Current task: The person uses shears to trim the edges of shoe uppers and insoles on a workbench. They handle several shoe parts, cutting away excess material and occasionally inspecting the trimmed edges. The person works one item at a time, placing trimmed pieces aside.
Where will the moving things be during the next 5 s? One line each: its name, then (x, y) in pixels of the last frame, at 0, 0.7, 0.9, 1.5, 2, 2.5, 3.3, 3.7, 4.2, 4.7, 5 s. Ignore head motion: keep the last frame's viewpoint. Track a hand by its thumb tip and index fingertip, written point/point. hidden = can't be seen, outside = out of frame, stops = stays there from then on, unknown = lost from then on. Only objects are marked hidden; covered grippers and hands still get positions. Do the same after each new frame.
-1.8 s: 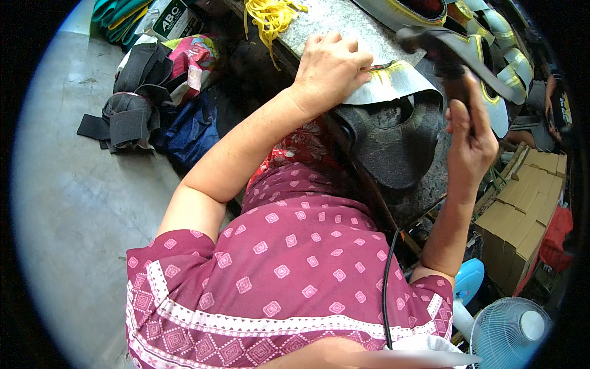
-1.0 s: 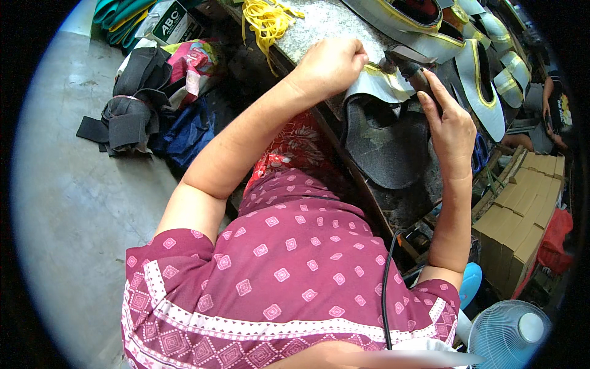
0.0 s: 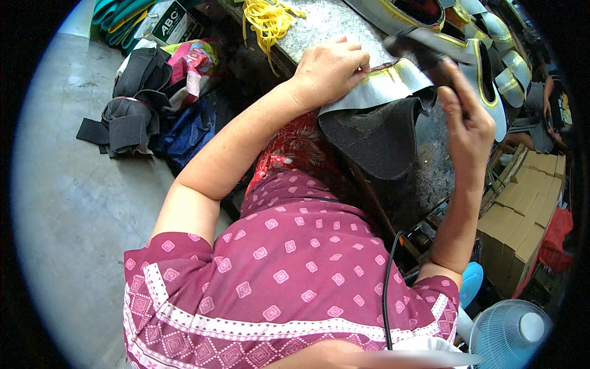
dark claw hammer: (431, 63) (406, 77) (413, 72) (426, 64) (402, 72) (492, 56) (431, 34) (415, 84) (411, 74) (408, 76) (454, 62)
grey shoe upper with black lining: (379, 111) (373, 115) (375, 112) (375, 114) (371, 116) (377, 144) (380, 103) (368, 109) (367, 109) (369, 110) (375, 110)
left hand: (363, 73)/(362, 68) (354, 83)/(353, 79) (355, 82)/(351, 77) (348, 88)/(345, 83) (349, 88)/(344, 82) (409, 111)/(404, 108) (365, 68)/(357, 64) (364, 74)/(364, 67) (364, 79)/(365, 75) (360, 89)/(356, 79) (357, 89)/(359, 80)
right hand: (437, 91)/(443, 65) (416, 91)/(421, 66) (423, 94)/(428, 67) (431, 87)/(436, 61) (415, 93)/(417, 69) (469, 88)/(472, 62) (434, 61)/(440, 37) (424, 105)/(430, 79) (420, 91)/(423, 66) (417, 100)/(421, 74) (439, 90)/(450, 63)

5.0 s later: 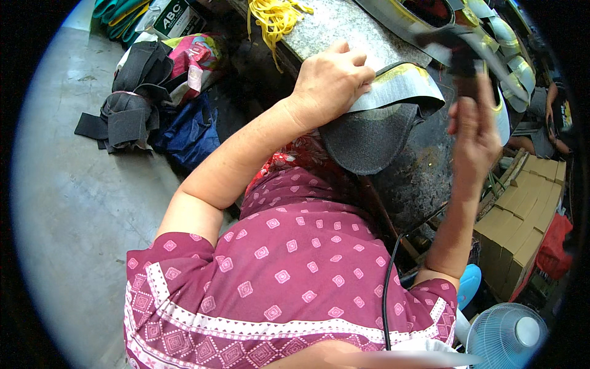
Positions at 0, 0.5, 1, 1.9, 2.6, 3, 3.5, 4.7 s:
dark claw hammer: (463, 66) (410, 88) (417, 77) (503, 125) (423, 80) (425, 88) (422, 75) (435, 80)
grey shoe upper with black lining: (381, 111) (375, 115) (374, 113) (386, 83) (380, 75) (383, 75) (380, 63) (387, 68)
left hand: (363, 88)/(365, 79) (368, 87)/(359, 77) (362, 93)/(359, 84) (387, 79)/(403, 52) (373, 85)/(373, 84) (372, 86)/(378, 83) (372, 71)/(377, 66) (384, 73)/(378, 66)
right hand: (447, 93)/(459, 68) (414, 107)/(419, 81) (428, 100)/(440, 70) (493, 153)/(505, 132) (426, 96)/(435, 75) (429, 105)/(437, 82) (424, 93)/(432, 71) (436, 101)/(444, 80)

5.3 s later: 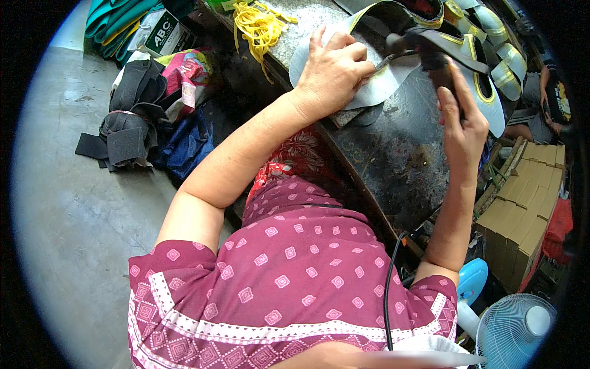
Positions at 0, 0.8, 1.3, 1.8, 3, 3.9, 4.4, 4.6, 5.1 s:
dark claw hammer: (435, 65) (408, 83) (412, 78) (400, 89) (404, 82) (435, 57) (402, 75) (442, 55) (393, 83)
grey shoe upper with black lining: (375, 69) (368, 71) (367, 67) (355, 86) (363, 82) (371, 80) (360, 79) (367, 78) (360, 81)
left hand: (362, 79)/(367, 73) (357, 82)/(359, 70) (359, 82)/(359, 72) (349, 72)/(350, 71) (360, 79)/(358, 69) (351, 84)/(354, 73) (348, 80)/(344, 66) (350, 82)/(347, 68) (351, 77)/(349, 66)
right hand: (433, 89)/(440, 65) (419, 102)/(424, 79) (422, 99)/(427, 73) (409, 111)/(414, 86) (411, 99)/(417, 74) (435, 87)/(441, 61) (414, 95)/(416, 70) (430, 76)/(439, 51) (397, 102)/(404, 77)

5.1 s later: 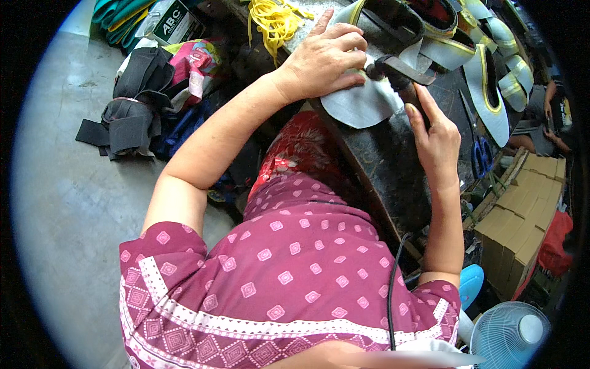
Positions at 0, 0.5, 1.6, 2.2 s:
dark claw hammer: (403, 85) (426, 69) (405, 78) (398, 80)
grey shoe upper with black lining: (371, 81) (380, 70) (369, 73) (366, 76)
left hand: (362, 77)/(361, 65) (373, 67)/(371, 61) (362, 77)/(364, 70) (359, 80)/(358, 72)
right hand: (406, 104)/(414, 80) (432, 92)/(441, 69) (407, 93)/(414, 69) (403, 97)/(411, 74)

